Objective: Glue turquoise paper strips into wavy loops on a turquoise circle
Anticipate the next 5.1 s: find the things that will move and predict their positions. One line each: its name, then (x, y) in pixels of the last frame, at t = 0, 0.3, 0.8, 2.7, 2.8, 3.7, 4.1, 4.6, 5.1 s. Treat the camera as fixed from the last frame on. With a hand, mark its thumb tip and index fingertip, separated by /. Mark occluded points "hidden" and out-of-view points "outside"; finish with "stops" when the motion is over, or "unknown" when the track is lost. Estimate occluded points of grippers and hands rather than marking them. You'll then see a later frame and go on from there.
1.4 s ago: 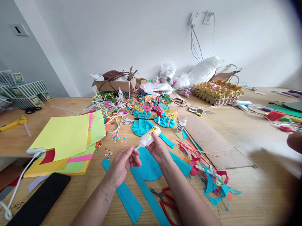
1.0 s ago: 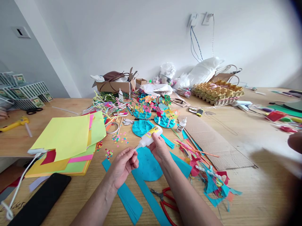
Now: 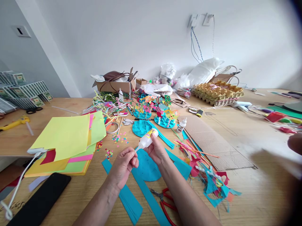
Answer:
white glue bottle with yellow label: (148, 139) (149, 139) (149, 138) (144, 141) stops
left hand: (137, 152)/(134, 158) (137, 152)/(134, 159) (133, 150)/(137, 156) (186, 157)/(186, 167) (210, 163)/(206, 171) (229, 182)/(222, 182) (224, 180)/(229, 179) (237, 172)/(224, 167) (230, 165)/(227, 176)
right hand: (151, 133)/(146, 135) (151, 132)/(146, 135) (152, 132)/(148, 134) (146, 136)/(145, 140) (143, 138)/(142, 139) stops

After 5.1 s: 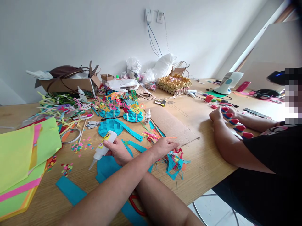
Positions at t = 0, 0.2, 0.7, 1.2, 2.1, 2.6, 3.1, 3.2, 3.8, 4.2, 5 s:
white glue bottle with yellow label: (105, 145) (105, 145) (105, 145) (107, 143) (103, 138) (102, 139) (104, 138) (103, 138) (103, 139) (103, 139) (105, 137)
left hand: (179, 143)/(178, 152) (180, 156)/(179, 160) (176, 153)/(180, 152) (187, 169)/(184, 178) (107, 171)/(114, 167) stops
right hand: (103, 141)/(103, 141) (103, 141)/(103, 142) (103, 142)/(102, 140) (106, 139)/(107, 138) (94, 145)/(103, 138) (93, 146)/(101, 139) (94, 146)/(102, 138) (94, 147)/(102, 138) (95, 147)/(102, 139) stops

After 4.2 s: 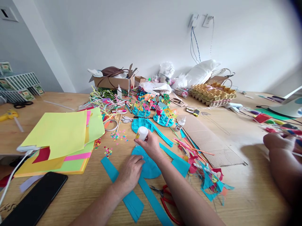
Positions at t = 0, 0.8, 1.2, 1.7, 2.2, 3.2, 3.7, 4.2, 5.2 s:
white glue bottle with yellow label: (141, 134) (144, 133) (141, 135) (143, 134) (142, 134) (149, 135) (153, 140) (172, 157) (170, 163)
left hand: (139, 165)/(146, 163) (139, 165)/(147, 163) (139, 165)/(146, 163) (139, 165)/(147, 163) (140, 165)/(147, 163) (139, 166)/(146, 162) (136, 166)/(146, 166) (146, 175)/(155, 177) (148, 180)/(158, 180)
right hand: (134, 140)/(140, 135) (136, 139)/(141, 133) (135, 140)/(140, 135) (136, 139)/(141, 133) (135, 139)/(140, 134) (142, 139)/(146, 134) (145, 145)/(149, 139) (163, 162)/(167, 157) (161, 168)/(167, 164)

